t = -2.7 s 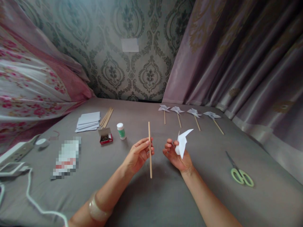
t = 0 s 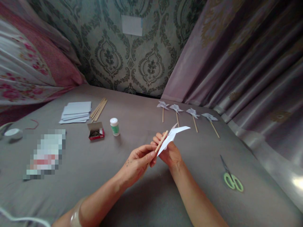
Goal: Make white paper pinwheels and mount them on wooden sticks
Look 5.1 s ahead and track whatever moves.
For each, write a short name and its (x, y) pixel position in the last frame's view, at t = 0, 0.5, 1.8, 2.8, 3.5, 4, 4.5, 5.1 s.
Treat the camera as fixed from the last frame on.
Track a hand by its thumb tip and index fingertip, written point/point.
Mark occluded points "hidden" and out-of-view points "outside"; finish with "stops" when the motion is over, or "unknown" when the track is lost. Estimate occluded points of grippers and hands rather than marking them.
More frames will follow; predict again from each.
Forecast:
wooden stick: (158, 149) (158, 148) (148, 160) (149, 166) stops
white paper pinwheel: (171, 136) (170, 136) (158, 131) (156, 136) (158, 138) (159, 139) (156, 139) (157, 139)
left hand: (157, 154)/(159, 150) (157, 154)/(159, 151) (153, 150)/(153, 147) (155, 154)/(154, 151) (158, 142)/(157, 141) (159, 141)/(157, 143) (155, 141)/(153, 142) (157, 141)/(153, 145)
right hand: (166, 137)/(167, 141) (167, 139)/(167, 142) (157, 131)/(155, 132) (154, 135)/(154, 138) (156, 137)/(154, 137) (156, 136)/(155, 135) (154, 138)/(153, 137) (155, 137)/(153, 139)

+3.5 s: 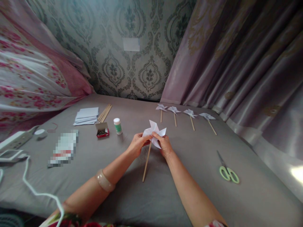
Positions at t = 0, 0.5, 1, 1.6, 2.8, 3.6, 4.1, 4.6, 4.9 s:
white paper pinwheel: (154, 134) (156, 134) (153, 135) (154, 135) (151, 140) stops
left hand: (154, 136)/(153, 136) (155, 135)/(154, 138) (152, 137)/(151, 138) (154, 136)/(151, 140) (145, 141)/(147, 137) (147, 139)/(149, 138) (150, 145)/(149, 137) stops
right hand: (153, 133)/(152, 133) (153, 132)/(153, 132) (151, 133)/(151, 133) (152, 133)/(151, 136) (157, 140)/(156, 137) (156, 141)/(155, 138) (160, 144)/(156, 140) (158, 143)/(157, 141) (157, 141)/(157, 138)

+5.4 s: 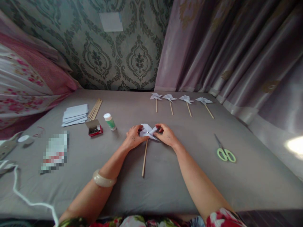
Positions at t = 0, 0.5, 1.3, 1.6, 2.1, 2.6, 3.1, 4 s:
wooden stick: (145, 154) (145, 154) (146, 139) (148, 128) (156, 131) (153, 129) (147, 123) (139, 116)
white paper pinwheel: (148, 132) (148, 134) (159, 129) (159, 111) (166, 112) (160, 109) (148, 103) (133, 100)
left hand: (148, 137)/(143, 128) (147, 153)/(142, 157) (141, 144)/(141, 144) (149, 132)/(148, 135) (158, 138)/(157, 136) (156, 136)/(155, 134) (150, 130)/(149, 128) (136, 120)/(136, 122)
right hand: (154, 133)/(154, 127) (164, 126)/(162, 122) (173, 123)/(171, 120) (179, 117)/(176, 114) (185, 118)/(180, 103) (169, 132)/(160, 129) (155, 143)/(148, 146) (141, 125)/(140, 127)

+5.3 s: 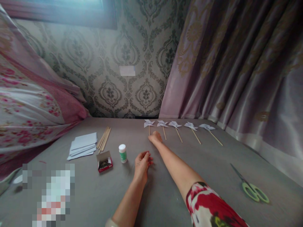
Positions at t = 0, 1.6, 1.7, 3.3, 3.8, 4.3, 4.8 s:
left hand: (150, 151)/(149, 152) (151, 152)/(149, 153) (151, 153)/(149, 153) (68, 148)/(71, 145) (83, 149)/(83, 148) (91, 145)/(88, 144) (91, 145)/(88, 142)
right hand: (150, 138)/(152, 136) (150, 138)/(151, 138) (150, 139)/(151, 138) (172, 176)/(169, 167) stops

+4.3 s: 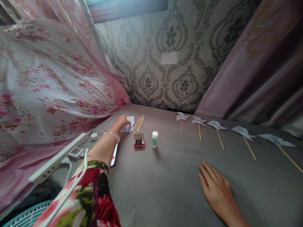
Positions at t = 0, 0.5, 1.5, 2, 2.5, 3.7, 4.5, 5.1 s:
white paper square: (128, 120) (129, 120) (129, 119) (128, 117) (129, 103) (212, 166) (214, 162) (218, 167)
left hand: (130, 124)/(128, 123) (130, 124)/(128, 122) (128, 123)/(127, 119) (126, 119)/(125, 118) (129, 108)/(128, 106) (204, 165)/(204, 166) (213, 164)/(207, 157) (218, 169)/(210, 162)
right hand: (201, 176)/(199, 167) (201, 176)/(199, 167) (201, 176)/(198, 167) (201, 174)/(197, 165) (202, 174)/(197, 165) (220, 170)/(212, 171) (229, 171)/(217, 165) (219, 171)/(215, 165)

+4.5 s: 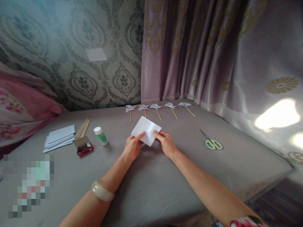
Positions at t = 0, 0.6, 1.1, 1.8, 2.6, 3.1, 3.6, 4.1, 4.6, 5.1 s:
white paper square: (146, 131) (149, 133) (152, 130) (138, 125) (135, 126) (129, 123) (127, 123) (129, 122) stops
green-handled scissors: (211, 141) (211, 141) (211, 141) (211, 141) (211, 138) (157, 125) (153, 136) (149, 145) stops
left hand: (146, 132)/(145, 131) (149, 134)/(148, 133) (153, 136)/(150, 135) (143, 134)/(138, 135) (141, 133)/(138, 133) (136, 132)/(134, 134) (135, 130)/(132, 134) (136, 131)/(136, 135) stops
right hand: (154, 132)/(151, 133) (150, 135)/(151, 133) (154, 131)/(154, 132) (215, 136)/(212, 135) (207, 142)/(214, 146) (153, 126)/(156, 132) (148, 138)/(148, 146) (142, 149)/(148, 155) stops

